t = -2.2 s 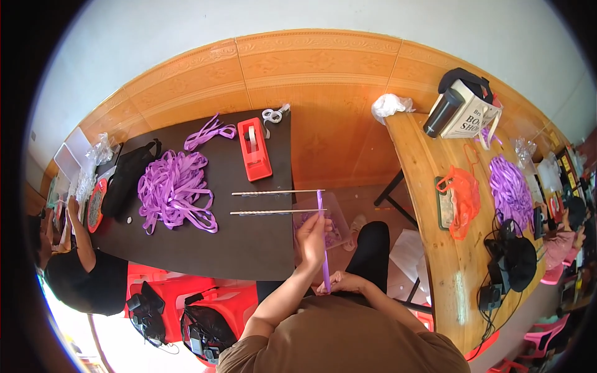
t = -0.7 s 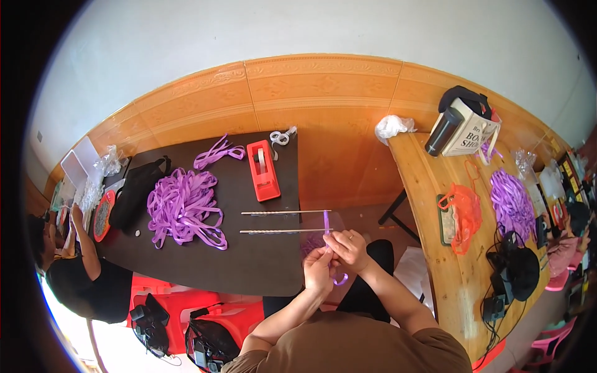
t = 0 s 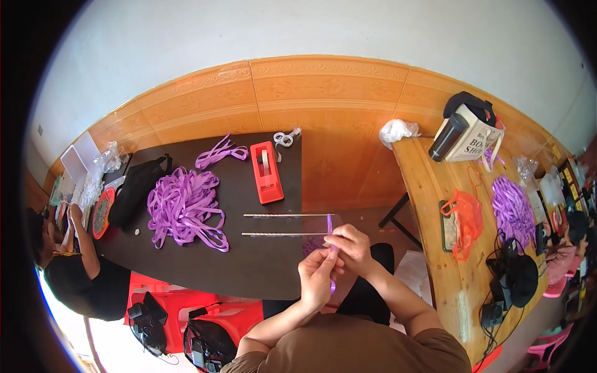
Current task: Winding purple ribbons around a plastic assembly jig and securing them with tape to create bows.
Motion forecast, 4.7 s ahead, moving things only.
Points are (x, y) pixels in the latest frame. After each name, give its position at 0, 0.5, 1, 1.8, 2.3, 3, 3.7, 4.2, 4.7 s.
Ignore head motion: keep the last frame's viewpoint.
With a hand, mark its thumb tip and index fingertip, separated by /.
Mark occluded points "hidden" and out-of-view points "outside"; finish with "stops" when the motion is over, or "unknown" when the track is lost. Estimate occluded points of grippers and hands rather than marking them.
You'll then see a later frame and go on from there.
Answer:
purple ribbon: (331, 239) (330, 211) (332, 218) (329, 239) (330, 243) (333, 242) (331, 214) (330, 227) (329, 225)
left hand: (333, 253)/(339, 257) (343, 263)/(346, 257) (331, 225)/(329, 216) (330, 253)/(336, 252) (332, 278)/(340, 276) (333, 285)/(344, 282) (329, 239)/(334, 237) (326, 225)/(321, 214) (328, 232)/(332, 227)
right hand: (331, 247)/(329, 238) (327, 197)/(329, 202) (326, 205)/(328, 210) (333, 276)/(333, 281) (341, 264)/(333, 255) (333, 243)/(331, 239) (325, 202)/(330, 208) (328, 219)/(325, 223) (339, 242)/(334, 237)

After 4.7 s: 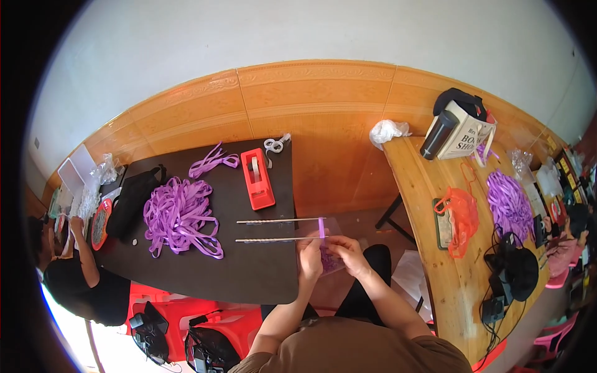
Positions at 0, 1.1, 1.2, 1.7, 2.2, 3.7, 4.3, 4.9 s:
left hand: (321, 236)/(325, 231) (313, 243)/(322, 240) (312, 243)/(322, 241) (303, 239)/(328, 237) (303, 238)/(328, 237) (312, 240)/(327, 232) (307, 238)/(327, 234) (305, 234)/(323, 237)
right hand: (332, 245)/(328, 241) (323, 247)/(321, 251) (323, 246)/(321, 252) (340, 240)/(333, 249) (274, 189)/(277, 195) (267, 195)/(269, 202) (279, 200)/(283, 206) (327, 228)/(333, 227)

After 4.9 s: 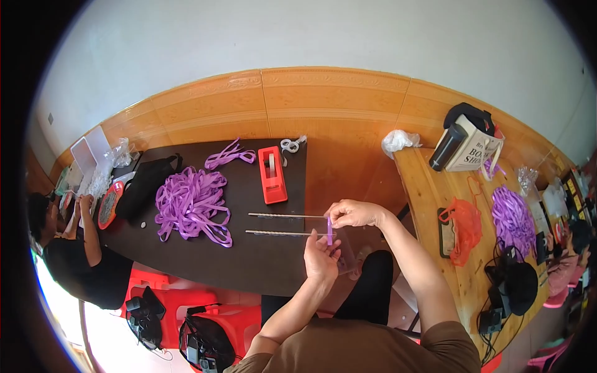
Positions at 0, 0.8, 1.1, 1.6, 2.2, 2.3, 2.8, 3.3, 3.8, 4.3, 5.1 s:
left hand: (313, 231)/(330, 236) (319, 228)/(326, 234) (318, 228)/(327, 234) (319, 227)/(327, 233) (319, 223)/(329, 229) (320, 223)/(329, 229) (324, 225)/(327, 230) (325, 224)/(327, 229) (326, 224)/(327, 232) (327, 229)/(329, 233) (331, 232)/(332, 232)
right hand: (334, 227)/(340, 227) (333, 227)/(338, 228) (332, 224)/(330, 227) (332, 224)/(331, 228) (333, 224)/(339, 227) (332, 225)/(336, 227) (326, 219)/(340, 228) (325, 207)/(332, 225) (343, 212)/(334, 223) (332, 229)/(329, 231) (330, 225)/(325, 224)

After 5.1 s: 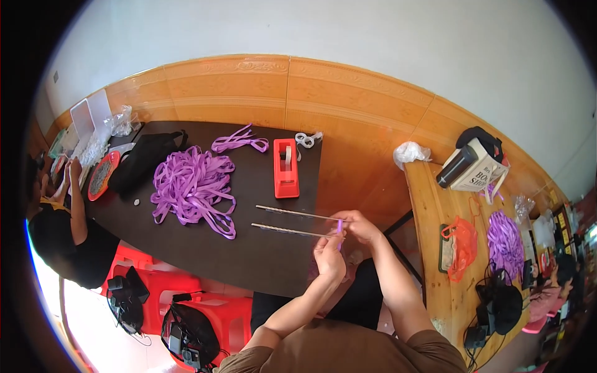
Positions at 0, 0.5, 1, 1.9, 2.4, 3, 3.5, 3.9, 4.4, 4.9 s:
purple ribbon: (340, 230) (341, 229) (341, 230) (340, 233) (339, 233) (341, 230) (357, 245) hidden hidden hidden
purple ribbon: hidden hidden hidden hidden hidden hidden hidden hidden (375, 275) (341, 224)
left hand: (338, 234)/(339, 233) (340, 233)/(340, 231) (342, 234)/(341, 232) (339, 234)/(340, 232) (336, 235)/(337, 233) (343, 241)/(343, 241) (265, 245)/(264, 244) (235, 204)/(233, 203) (358, 286)/(359, 288) (339, 243)/(344, 241)
right hand: (337, 226)/(332, 224) (348, 221)/(338, 225) (335, 222)/(329, 224) (341, 228)/(340, 228) (349, 228)/(345, 220) (353, 220)/(342, 213) (358, 228)/(357, 223) (360, 230)/(361, 224) (389, 264)/(388, 258) (342, 209)/(342, 202)

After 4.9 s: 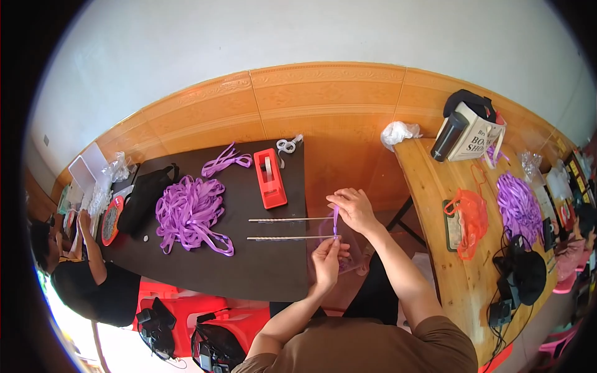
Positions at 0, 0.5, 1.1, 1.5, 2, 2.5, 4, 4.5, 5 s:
purple ribbon: (336, 222) (332, 229) (330, 254) (332, 259) (332, 253) (333, 241) (333, 224) (332, 228) (333, 243)
left hand: (337, 241)/(342, 238) (331, 238)/(335, 237) (333, 257)/(336, 254) (332, 257)/(331, 251) (334, 257)/(337, 254) (334, 255)/(341, 257) (333, 237)/(333, 231) (333, 224)/(336, 220) (333, 234)/(336, 229)
right hand: (333, 207)/(331, 199) (333, 252)/(332, 248) (327, 298)/(323, 299) (331, 308)/(324, 305) (336, 302)/(330, 298) (340, 253)/(338, 242) (326, 209)/(332, 210) (331, 226)/(333, 228) (333, 266)/(333, 269)

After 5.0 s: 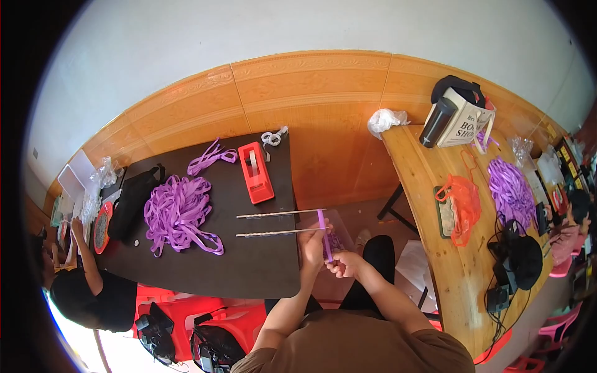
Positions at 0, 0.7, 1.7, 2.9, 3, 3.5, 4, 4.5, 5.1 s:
purple ribbon: (325, 235) (323, 230) (324, 228) (325, 239) (324, 240) (323, 233) (322, 205) (321, 209) (323, 220)
left hand: (324, 226)/(327, 221) (324, 228)/(327, 222) (324, 227)/(328, 222) (326, 249)/(332, 247) (327, 252)/(333, 250) (330, 259)/(338, 259) (336, 255)/(342, 252) (322, 235)/(325, 229) (323, 219)/(325, 213)
right hand: (327, 258)/(327, 262) (330, 251)/(326, 247) (331, 255)/(331, 256) (344, 249)/(345, 243) (342, 243)/(343, 233) (328, 246)/(324, 237) (319, 199)/(321, 206) (317, 199)/(318, 205) (330, 230)/(327, 232)

